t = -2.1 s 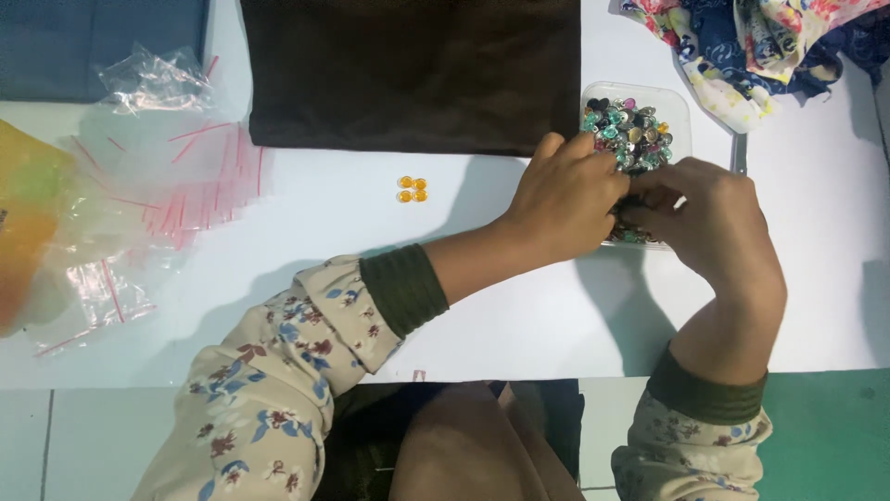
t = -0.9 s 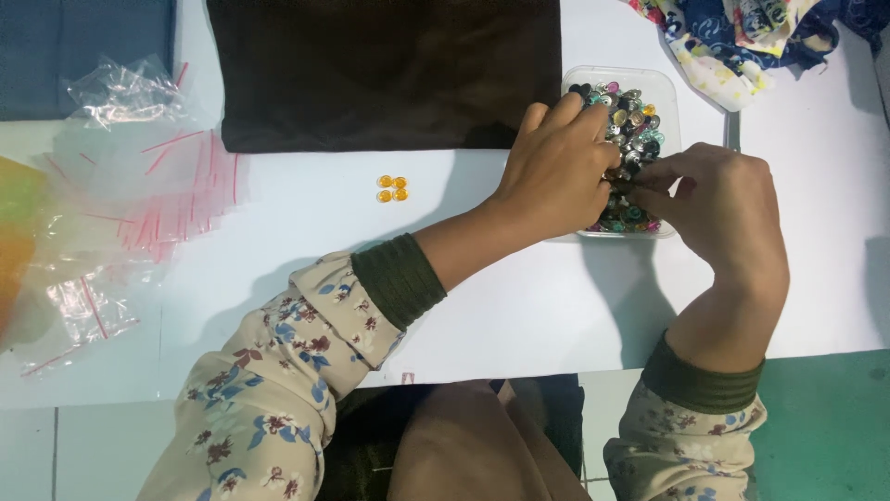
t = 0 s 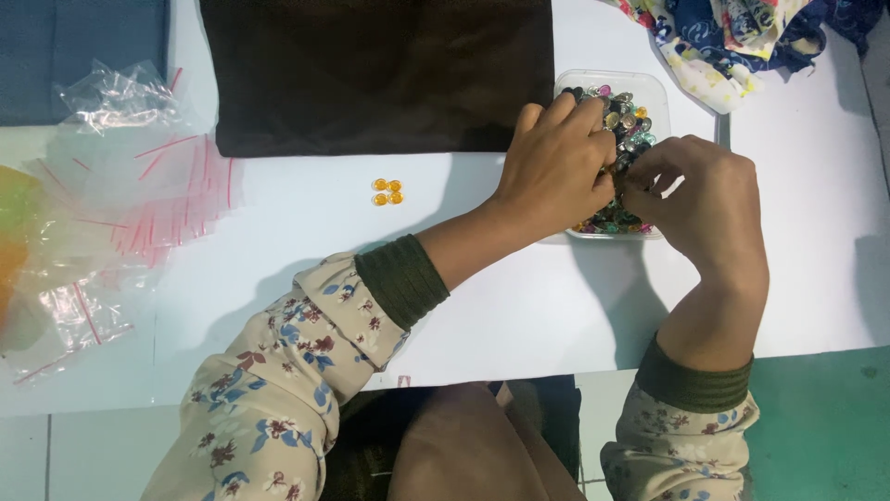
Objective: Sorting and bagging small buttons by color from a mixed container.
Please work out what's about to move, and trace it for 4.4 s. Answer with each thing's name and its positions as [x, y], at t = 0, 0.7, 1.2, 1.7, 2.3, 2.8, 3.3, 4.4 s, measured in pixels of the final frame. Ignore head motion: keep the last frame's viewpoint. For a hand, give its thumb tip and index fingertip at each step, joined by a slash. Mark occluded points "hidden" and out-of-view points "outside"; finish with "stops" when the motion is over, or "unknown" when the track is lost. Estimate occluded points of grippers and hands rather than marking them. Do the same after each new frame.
left hand: [601, 169]/[596, 169] [605, 179]/[594, 166] [593, 164]/[601, 171] [442, 185]/[431, 190] [371, 226]/[373, 213] [370, 222]/[369, 208] [412, 233]/[414, 225] [554, 174]/[557, 174]
right hand: [635, 196]/[631, 181] [638, 197]/[636, 180] [635, 193]/[634, 178] [477, 224]/[494, 240] [400, 210]/[394, 217] [400, 212]/[390, 214] [423, 195]/[429, 203] [623, 189]/[604, 169]

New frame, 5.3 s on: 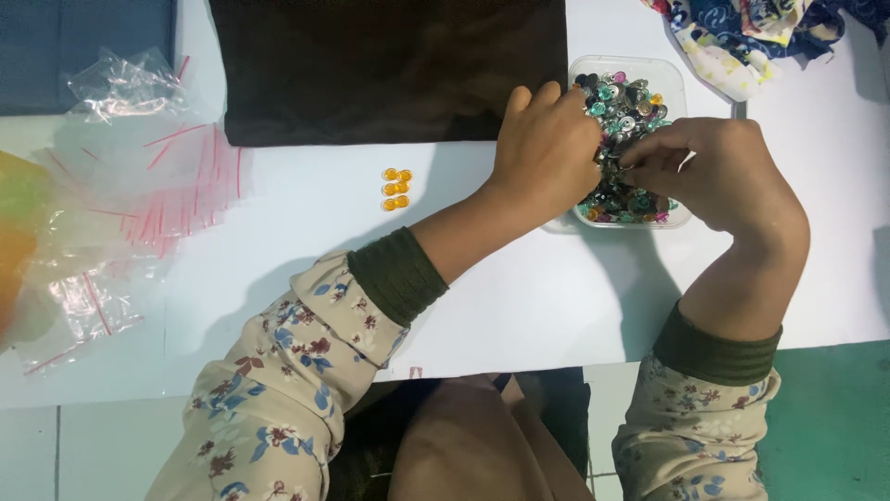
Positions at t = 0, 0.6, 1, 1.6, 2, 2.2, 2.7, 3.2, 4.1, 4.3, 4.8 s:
orange button: hidden hidden hidden hidden hidden hidden [547, 112] [483, 155] [392, 217] stops
left hand: [577, 155]/[573, 163] [577, 162]/[577, 170] [573, 164]/[579, 174] [583, 162]/[586, 170] [567, 162]/[567, 166] [570, 161]/[572, 167] [553, 117]/[548, 105] [370, 225]/[364, 224] [364, 234]/[361, 216] [279, 235]/[271, 217] [97, 368]/[49, 320]
right hand: [638, 178]/[627, 163] [612, 183]/[600, 166] [607, 182]/[598, 167] [608, 182]/[603, 167] [622, 172]/[609, 160] [622, 172]/[609, 157] [607, 118]/[606, 113] [401, 228]/[397, 228] [382, 226]/[382, 206] [333, 242]/[321, 224] [116, 309]/[85, 303]

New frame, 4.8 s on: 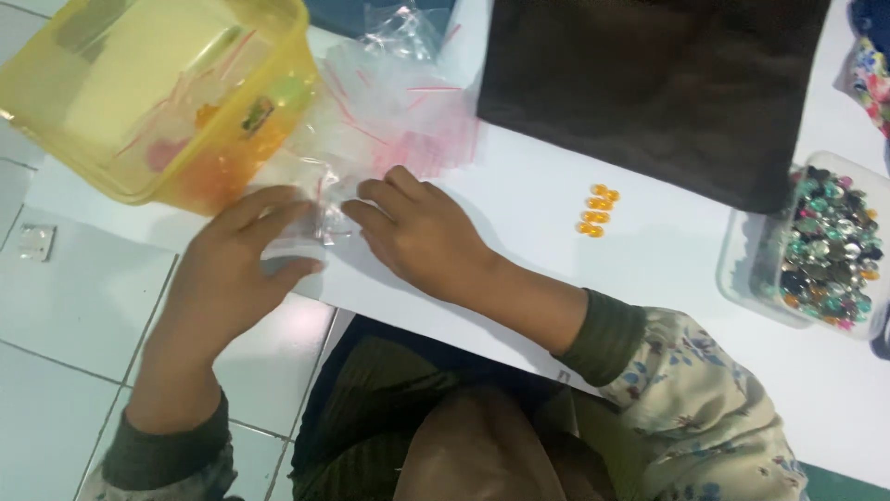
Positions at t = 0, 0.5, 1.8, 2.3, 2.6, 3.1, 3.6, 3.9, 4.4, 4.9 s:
small clear zip bag: [320, 212] [308, 206] [572, 174] [582, 177] [584, 177] [575, 196] [574, 204] [570, 209] [567, 195] [563, 217]
left hand: [319, 261]/[310, 206] [312, 222]/[305, 214] [594, 169]/[577, 163] [601, 169]/[603, 146] [601, 159]/[598, 154] [567, 177]/[557, 172] [604, 217]/[565, 177] [592, 185]/[592, 147] [582, 197]/[585, 131] [579, 210]/[607, 159]
right hand: [363, 218]/[349, 204] [323, 209]/[318, 204] [630, 151]/[635, 112] [627, 148]/[624, 139] [623, 151]/[619, 144] [604, 181]/[606, 163] [603, 175]/[608, 175] [601, 178]/[610, 176] [595, 190]/[601, 185] [592, 203]/[584, 192]

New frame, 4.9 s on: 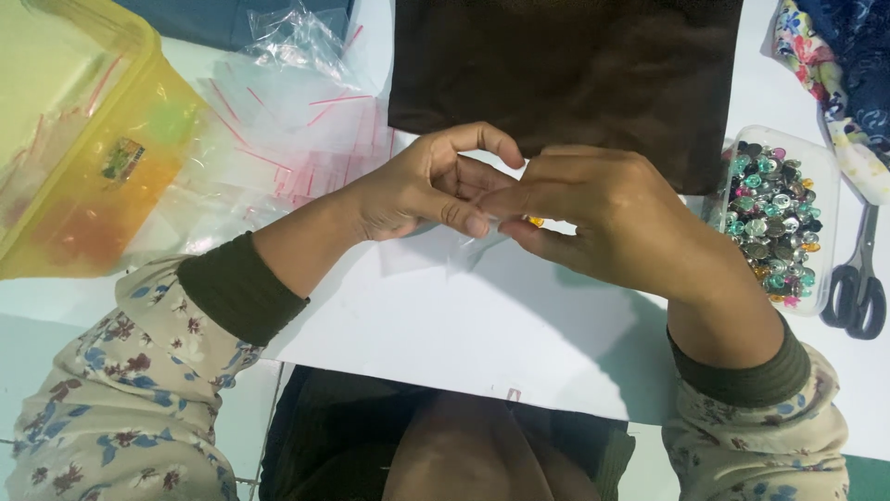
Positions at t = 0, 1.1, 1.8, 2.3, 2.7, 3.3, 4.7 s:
orange button: [530, 192] [530, 192] [530, 192] [530, 192] [528, 190] [536, 133] hidden
small clear zip bag: [474, 239] [482, 222] [481, 223] [480, 190] [483, 182] [479, 168] [507, 176]
left hand: [485, 233]/[515, 169] [479, 214]/[508, 148] [474, 235]/[527, 192] [493, 223]/[515, 165] [501, 227]/[512, 153] [507, 197]/[503, 123] [527, 195]/[511, 136]
right hand: [499, 223]/[487, 214] [496, 189]/[494, 183] [502, 206]/[472, 199] [576, 131]/[549, 142] [530, 192]/[530, 185] [527, 133]/[535, 117] [507, 179]/[506, 107]

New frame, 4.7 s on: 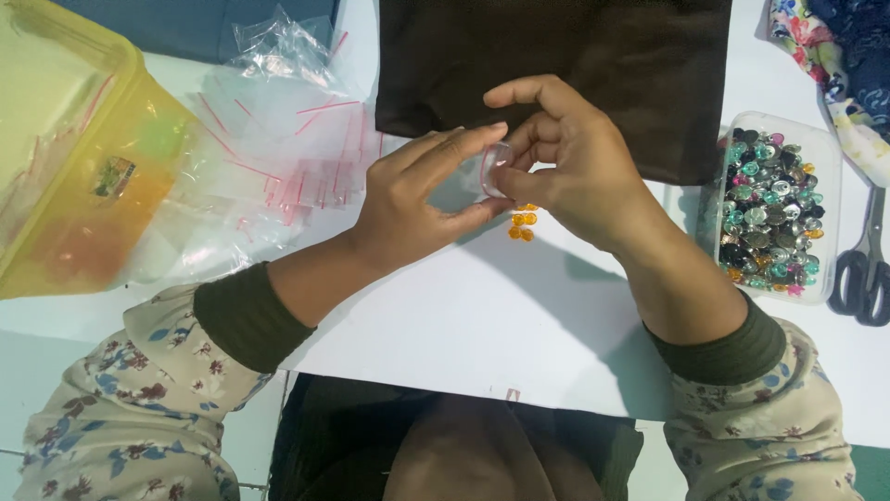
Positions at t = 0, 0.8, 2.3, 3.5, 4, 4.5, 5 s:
orange button: [519, 203] [519, 203] [519, 203] [519, 203] [520, 148] hidden hidden
orange button: [530, 218] [530, 218] [530, 218] [530, 218] [530, 218] [530, 218] [546, 187]
right hand: [494, 177]/[489, 105] [543, 207]/[545, 191] [539, 198]/[543, 188] [521, 208]/[524, 202] [511, 158]/[518, 144] [548, 218]/[535, 216] [558, 194]/[557, 183]

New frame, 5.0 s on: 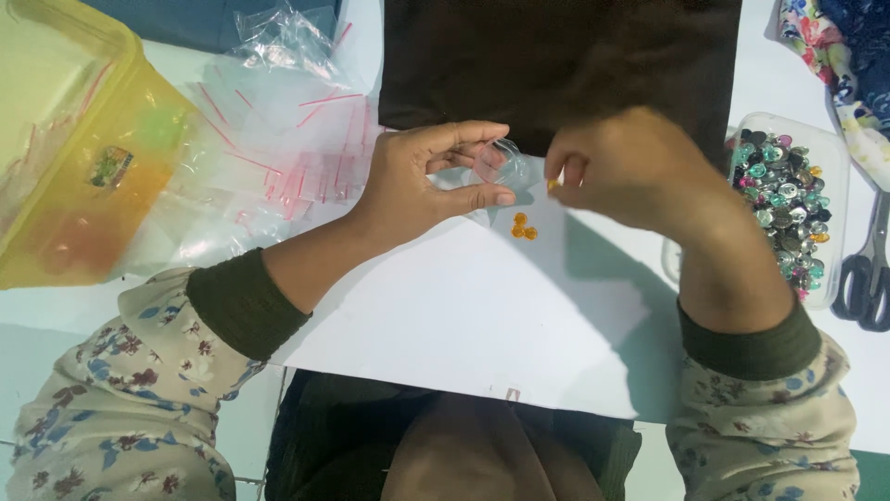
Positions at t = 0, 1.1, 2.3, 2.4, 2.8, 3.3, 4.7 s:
orange button: [517, 231] [517, 231] [518, 232] [522, 225] [548, 153] hidden hidden
right hand: [563, 193]/[562, 181] [529, 229]/[533, 222] [531, 236]/[527, 232] [530, 232]/[526, 232] [544, 178]/[549, 150] [544, 229]/[539, 213] [501, 195]/[489, 156]

